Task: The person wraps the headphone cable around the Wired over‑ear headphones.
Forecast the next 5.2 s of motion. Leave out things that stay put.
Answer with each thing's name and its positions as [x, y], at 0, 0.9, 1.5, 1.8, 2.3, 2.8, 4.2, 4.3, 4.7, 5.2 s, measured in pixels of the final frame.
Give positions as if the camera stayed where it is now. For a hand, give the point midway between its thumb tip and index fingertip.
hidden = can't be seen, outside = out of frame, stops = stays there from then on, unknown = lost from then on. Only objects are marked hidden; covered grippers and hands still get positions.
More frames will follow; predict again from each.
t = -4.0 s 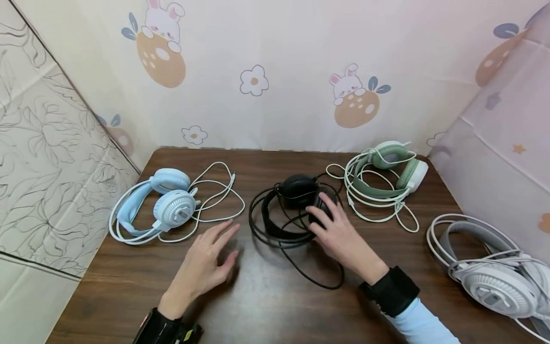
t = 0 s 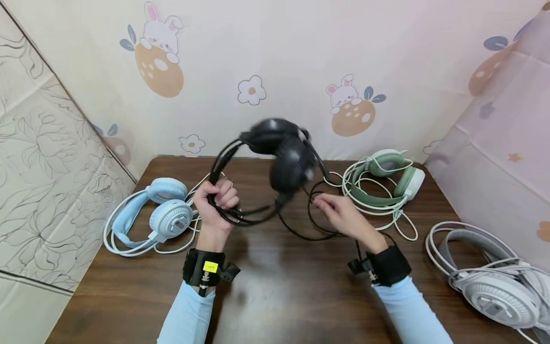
black wired headphones: [271, 167] [254, 169] [278, 195] [286, 211] [301, 240] [301, 245] [262, 172] [260, 172] [256, 175] [274, 192]
left hand: [224, 192] [215, 188] [249, 191] [269, 201] [272, 223] [261, 221] [216, 196] [215, 196] [213, 196] [233, 199]
right hand: [325, 205] [301, 220] [313, 227] [311, 224] [337, 210] [362, 193] [313, 222] [308, 227] [305, 237] [307, 235]

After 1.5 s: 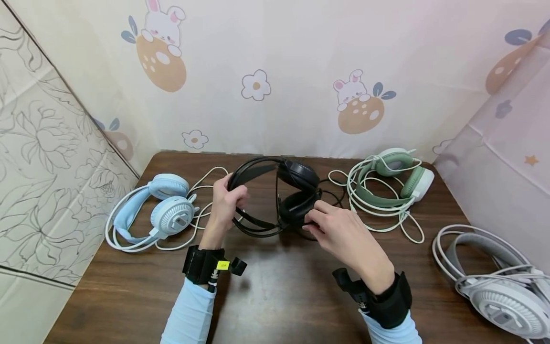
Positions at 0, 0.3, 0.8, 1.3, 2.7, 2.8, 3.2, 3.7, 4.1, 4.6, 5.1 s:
black wired headphones: [280, 195] [288, 211] [303, 242] [302, 247] [263, 170] [262, 171] [257, 174] [276, 192] [283, 203] [284, 224] [290, 236]
left hand: [250, 190] [270, 200] [273, 223] [261, 222] [216, 195] [215, 194] [214, 194] [234, 198] [247, 201] [263, 210] [267, 221]
right hand: [315, 228] [313, 226] [340, 212] [367, 194] [315, 223] [310, 229] [307, 239] [309, 237] [308, 242] [315, 241] [319, 233]

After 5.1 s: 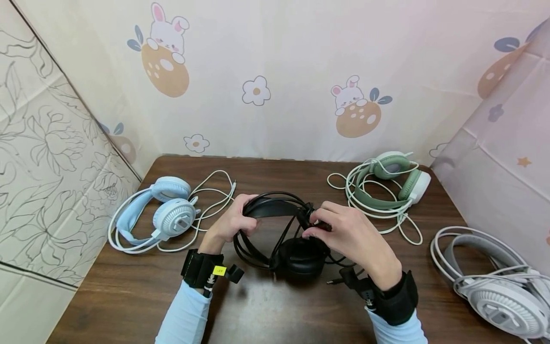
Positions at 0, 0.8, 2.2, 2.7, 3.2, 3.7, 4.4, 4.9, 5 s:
black wired headphones: [289, 235] [287, 235] [267, 182] [259, 174] [258, 177] [261, 182] [275, 199] [284, 214] [287, 217]
left hand: [266, 221] [262, 226] [214, 195] [210, 195] [211, 193] [219, 193] [240, 198] [258, 205] [261, 208]
right hand: [317, 232] [334, 202] [334, 196] [301, 222] [294, 231] [299, 233] [301, 240] stops

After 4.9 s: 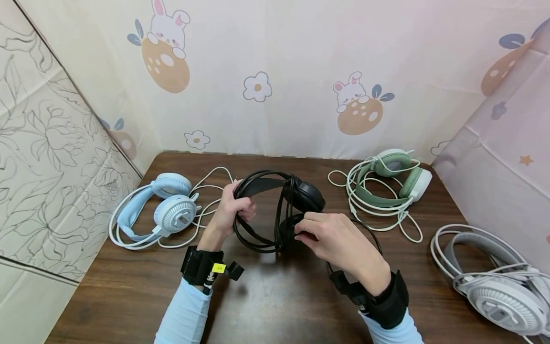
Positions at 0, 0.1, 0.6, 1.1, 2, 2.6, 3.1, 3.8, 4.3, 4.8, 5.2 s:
black wired headphones: [284, 211] [288, 215] [290, 223] [290, 223] [295, 244] [295, 230] [269, 188] [306, 251] [281, 187] [257, 170] [254, 172]
left hand: [259, 203] [262, 205] [267, 211] [268, 214] [270, 230] [250, 213] [214, 197] [267, 224] [221, 198] [204, 192] [206, 192]
right hand: [305, 239] [306, 239] [312, 236] [320, 227] [341, 203] [350, 192] [354, 186] [360, 186] [346, 196] [320, 216] [313, 231]

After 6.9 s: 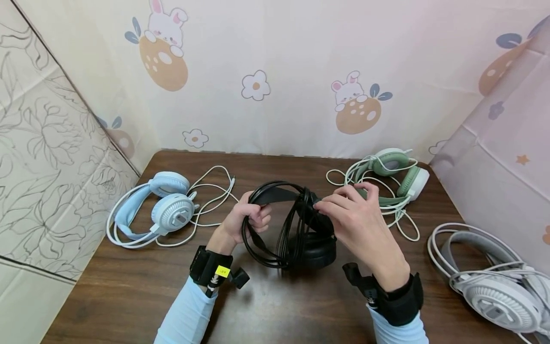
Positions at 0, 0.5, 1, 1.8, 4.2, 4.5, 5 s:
black wired headphones: [294, 226] [297, 234] [299, 234] [318, 253] [280, 176] stops
green and white wired headphones: [389, 181] [389, 181] [389, 181] [389, 181] [302, 201] [294, 201] [298, 216]
right hand: [331, 212] [320, 206] [319, 216] [335, 229] [281, 241] [260, 255] [253, 271]

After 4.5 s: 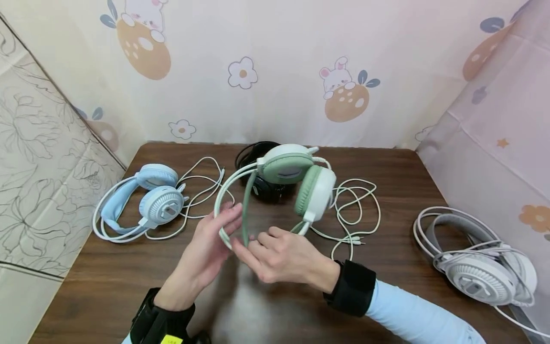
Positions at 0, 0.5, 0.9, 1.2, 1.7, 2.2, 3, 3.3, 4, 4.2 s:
green and white wired headphones: [282, 191] [286, 205] [264, 206] [259, 209] [252, 209] [274, 234] [259, 197] [251, 187] [263, 214] [265, 217]
left hand: [245, 206] [251, 224] [217, 223] [210, 226] [204, 227] [238, 230] [207, 219] [202, 215] [217, 220] [223, 220]
right hand: [249, 245] [243, 261] unknown

